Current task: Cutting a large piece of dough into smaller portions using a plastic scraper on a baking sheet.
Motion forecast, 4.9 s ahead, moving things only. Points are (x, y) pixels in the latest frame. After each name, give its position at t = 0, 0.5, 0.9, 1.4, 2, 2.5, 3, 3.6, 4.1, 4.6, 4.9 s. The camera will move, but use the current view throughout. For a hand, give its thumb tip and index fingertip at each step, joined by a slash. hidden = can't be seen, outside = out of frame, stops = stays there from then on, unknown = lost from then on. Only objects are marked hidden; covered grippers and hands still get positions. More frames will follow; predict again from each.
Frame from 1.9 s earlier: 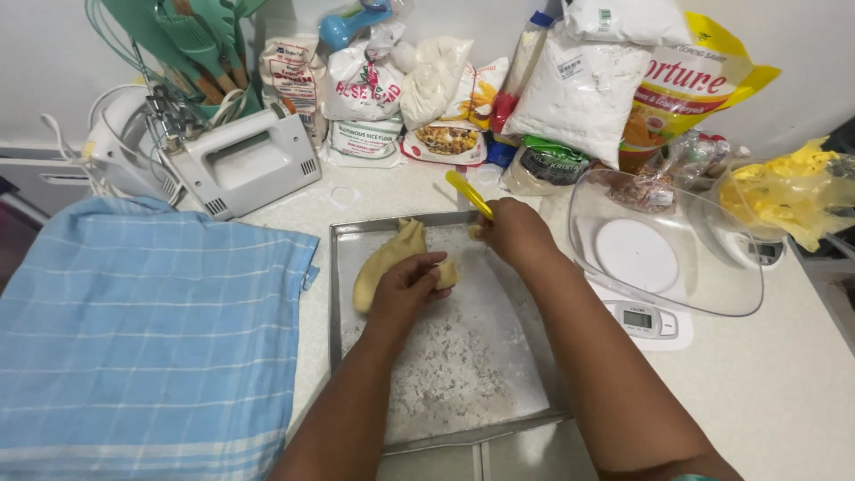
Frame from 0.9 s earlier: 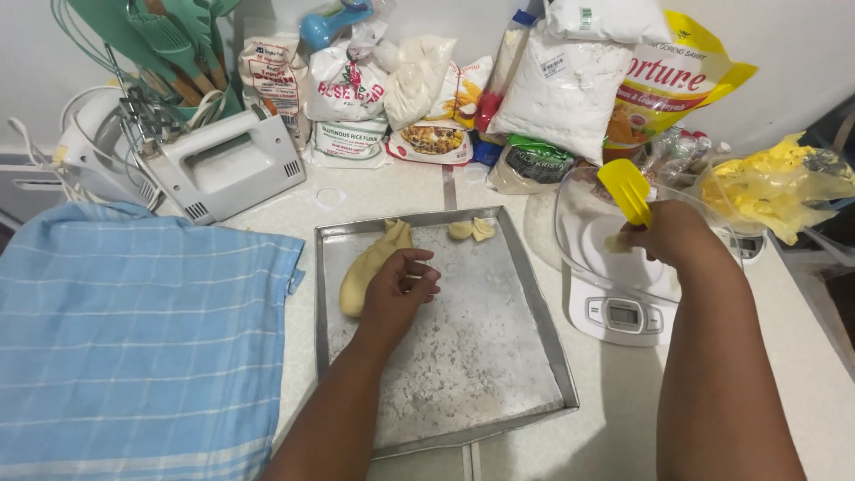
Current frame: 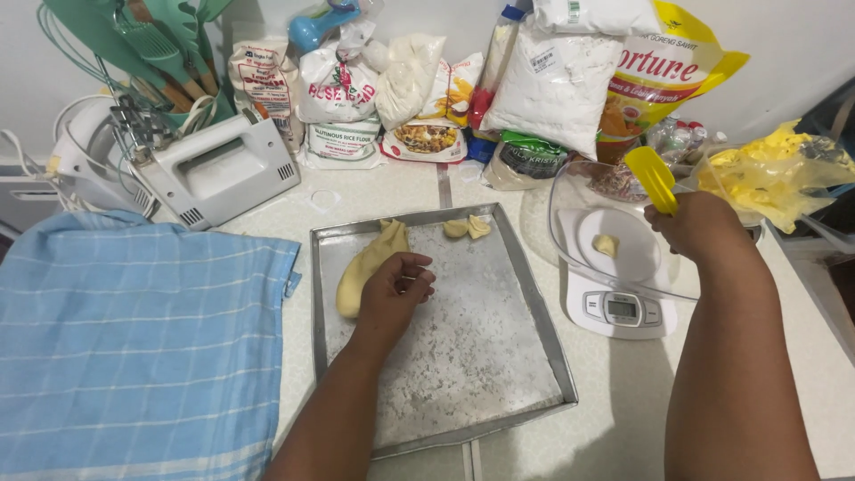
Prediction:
yellow plastic spatula: (655, 184) (642, 190) (629, 195) (606, 211) (456, 248) (447, 269) (430, 265) (427, 270) (450, 218) (448, 226) (449, 227)
small dough piece: (604, 244) (604, 244) (604, 244) (604, 246) (443, 282) (413, 265) (411, 265) (413, 271) stops
left hand: (429, 275)/(430, 265) (430, 276)/(431, 266) (431, 277)/(432, 267) (431, 276)/(431, 266) (442, 278)/(449, 266) (416, 259)/(417, 250) (418, 257)/(420, 250) (424, 265)/(425, 254) (417, 265)/(422, 257) stops
right hand: (646, 210)/(665, 225) (634, 216)/(657, 225) (625, 224)/(634, 226) (614, 249)/(619, 233) (453, 281)/(473, 260) (446, 274)/(447, 253) (441, 280)/(435, 250) (453, 288)/(433, 252) (466, 237)/(453, 214) (457, 240)/(453, 225) (460, 242)/(457, 230)

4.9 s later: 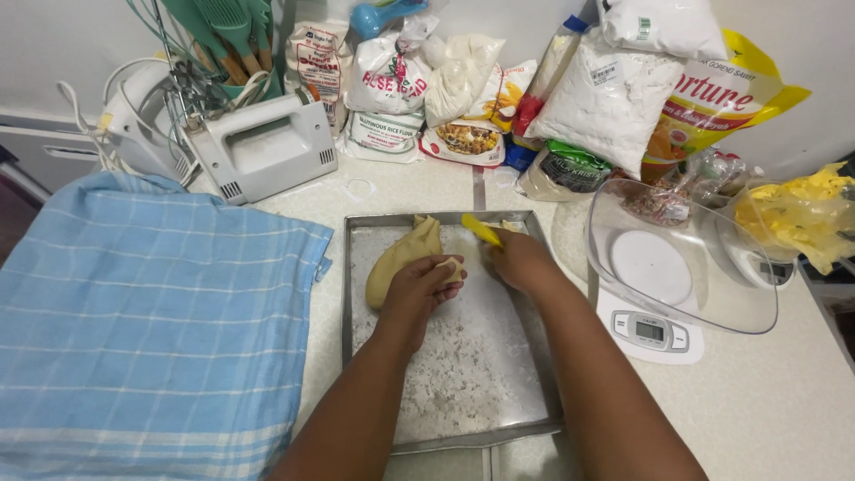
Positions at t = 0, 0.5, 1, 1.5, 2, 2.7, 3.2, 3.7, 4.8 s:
yellow plastic spatula: (484, 231) (468, 257) (478, 282) (474, 285) (470, 284) (479, 284) (507, 276) (553, 235) (544, 231)
large piece of dough: (399, 261) (399, 261) (399, 261) (399, 261) (399, 261) (399, 261) (399, 261) (399, 261) (478, 256)
small dough piece: (452, 271) (459, 273) (472, 288) hidden hidden hidden hidden (549, 251) hidden
left hand: (455, 264)/(460, 257) (457, 263)/(455, 250) (461, 270)/(465, 280) (463, 281)/(462, 283) (461, 282)/(463, 274) (462, 281)/(461, 294) (465, 274)/(469, 289) (475, 269)/(470, 256) (486, 268)/(486, 234)
right hand: (494, 248)/(490, 235) (467, 276)/(467, 260) (478, 298)/(478, 280) (492, 304)/(494, 289) (490, 303)/(492, 289) (498, 301)/(497, 290) (523, 297)/(520, 274) (560, 259)/(559, 237) (507, 256)/(514, 228)

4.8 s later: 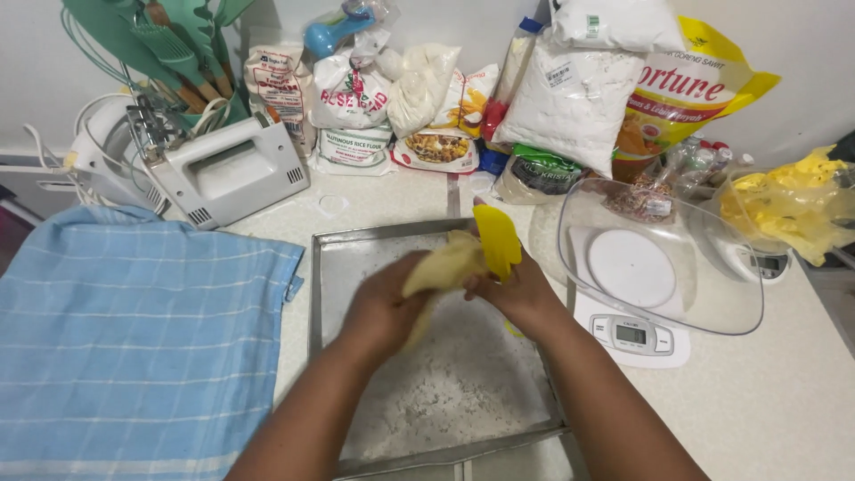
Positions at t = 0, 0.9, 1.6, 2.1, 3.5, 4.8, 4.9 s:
yellow plastic spatula: (498, 246) (453, 275) (463, 289) (457, 302) (466, 325) (512, 269) (515, 273)
large piece of dough: (436, 274) (397, 309) (383, 321) (380, 320) (372, 316) (362, 273) (362, 273)
left hand: (437, 288)/(439, 252) (420, 319)/(414, 284) (440, 312)/(445, 299) (441, 313)/(442, 295) (414, 326)/(423, 293) (472, 293)/(459, 280) (471, 289)/(462, 286)
right hand: (459, 275)/(471, 243) (448, 288)/(452, 264) (479, 325)/(485, 312) (476, 345)/(475, 321) (489, 370)/(489, 344) (459, 305)/(474, 272) (456, 308)/(467, 276)

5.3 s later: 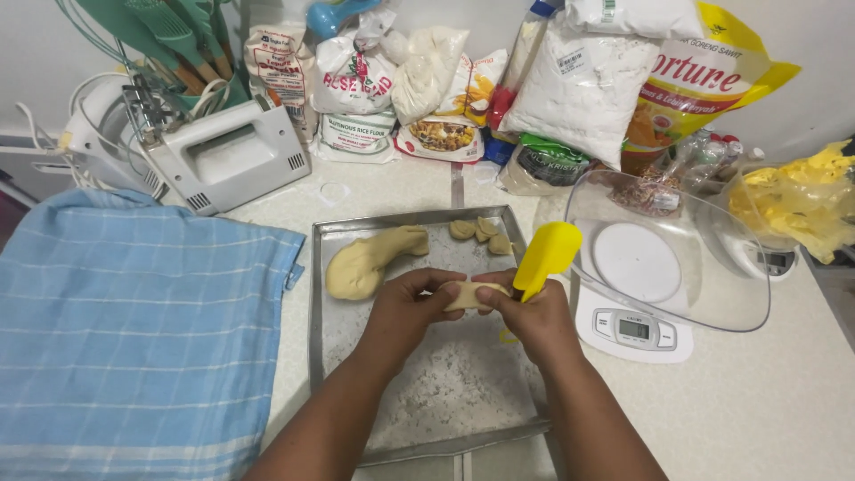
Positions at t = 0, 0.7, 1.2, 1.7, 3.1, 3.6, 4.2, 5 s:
yellow plastic spatula: (544, 262) (506, 256) (490, 259) (461, 301) (446, 309) (437, 308) (456, 322) (651, 203)
small dough piece: (473, 294) (454, 295) (449, 303) (462, 300) (465, 291) stops
small dough piece: hidden hidden hidden hidden hidden hidden (420, 298) (448, 307)
left hand: (454, 283)/(462, 276) (439, 304)/(439, 292) (441, 322)/(431, 302) (452, 314)/(442, 309) (435, 318)/(428, 313) (418, 330)/(428, 318) (425, 296)/(420, 292) (449, 316)/(445, 279)
right hand: (477, 291)/(481, 278) (475, 296)/(474, 283) (493, 292)/(498, 277) (475, 334)/(481, 334) (460, 343)/(464, 343) (453, 341)/(450, 325) (479, 350)/(483, 348) (620, 241)/(637, 237)

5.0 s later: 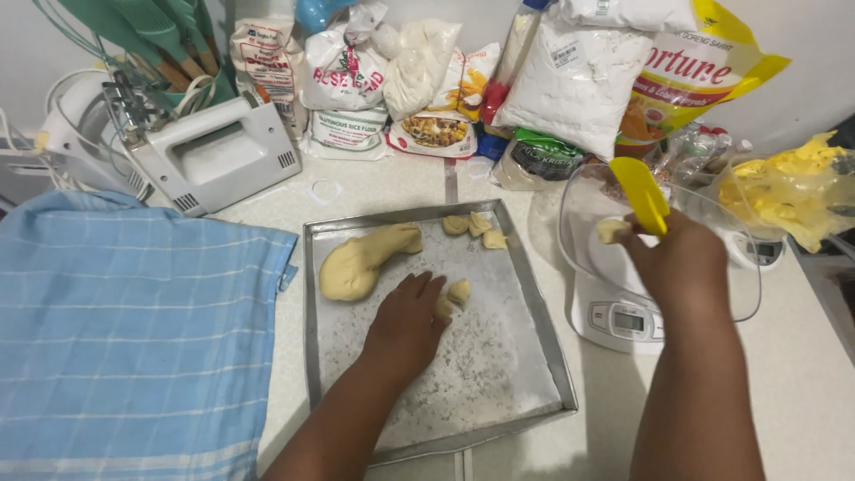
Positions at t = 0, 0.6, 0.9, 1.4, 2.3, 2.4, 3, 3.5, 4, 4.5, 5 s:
yellow plastic spatula: (644, 198) (679, 198) (674, 202) (656, 208) (527, 206) (497, 215) (463, 258) (638, 218) (702, 192) (681, 195) (681, 205)
small dough piece: (612, 230) (618, 261) (618, 261) (618, 261) (521, 228) (512, 231) (428, 263) stops
small dough piece: (444, 307) (444, 307) (444, 307) (444, 307) (444, 307) (444, 307) (456, 289) (627, 268) stops
left hand: (444, 316)/(440, 278) (446, 325)/(433, 274) (447, 326)/(434, 275) (447, 325)/(434, 276) (448, 322)/(439, 289) (445, 320)/(440, 292) (455, 307)/(442, 281) (448, 322)/(451, 296) (445, 322)/(450, 297) (454, 317)/(457, 275) (464, 325)/(466, 284)
right hand: (614, 237)/(631, 232) (679, 229)/(689, 227) (674, 230)/(686, 233) (657, 229)/(669, 232) (535, 240)/(535, 217) (518, 240)/(515, 222) (467, 289)/(474, 265) (634, 253)/(647, 259) (690, 213)/(704, 221) (675, 218)/(686, 224) (675, 225)/(682, 231)

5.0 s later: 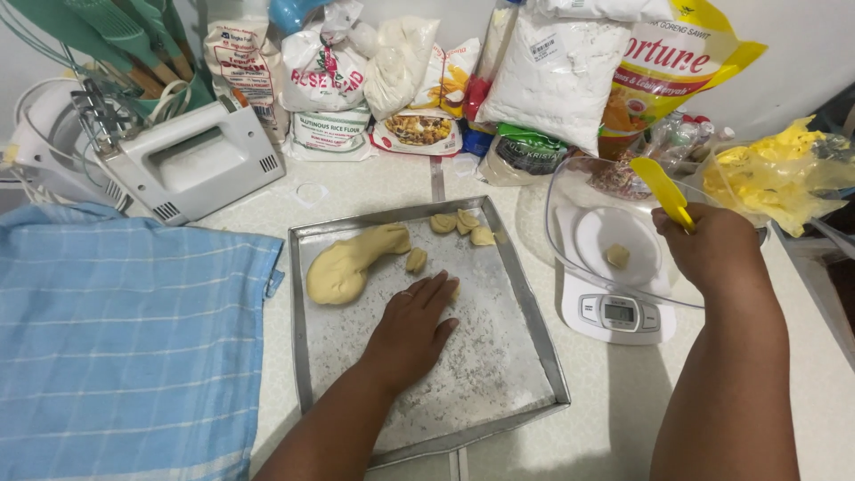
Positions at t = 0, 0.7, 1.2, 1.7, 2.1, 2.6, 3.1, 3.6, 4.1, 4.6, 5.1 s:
yellow plastic spatula: (664, 192) (605, 228) (460, 218) (443, 262) (457, 286) (474, 301) (403, 254) (450, 189) (477, 243) (461, 270) (426, 289)
large piece of dough: (349, 262) (349, 262) (349, 262) (349, 262) (349, 262) (352, 253) (336, 238) (340, 236) (373, 221) (371, 306) (365, 314)
small dough piece: (453, 291) (452, 298) (445, 306) (440, 298) (467, 312) (478, 323) stops
small dough piece: (415, 261) (415, 261) (415, 261) (415, 261) (415, 261) (415, 261) (412, 266) (447, 243) stops
small dough piece: (616, 255) (613, 260) (474, 243) (451, 243) (451, 243) (451, 243) hidden hidden hidden hidden hidden
left hand: (453, 321)/(454, 280) (457, 325)/(452, 281) (443, 312)/(448, 298) (438, 288)/(437, 287) (412, 274)/(408, 264) (383, 250)/(375, 227) (332, 209)/(326, 212) (335, 208)/(334, 213) (384, 218)/(367, 201) (429, 303)/(410, 273) (419, 301)/(408, 285)
right hand: (659, 213)/(666, 219) (616, 261)/(626, 251) (479, 254)/(481, 231) (442, 303)/(447, 272) (481, 322)/(475, 305) (497, 328)/(484, 307) (427, 276)/(414, 251) (468, 223)/(465, 205) (494, 281)/(490, 277) (476, 306)/(482, 310) (449, 331)/(449, 317)

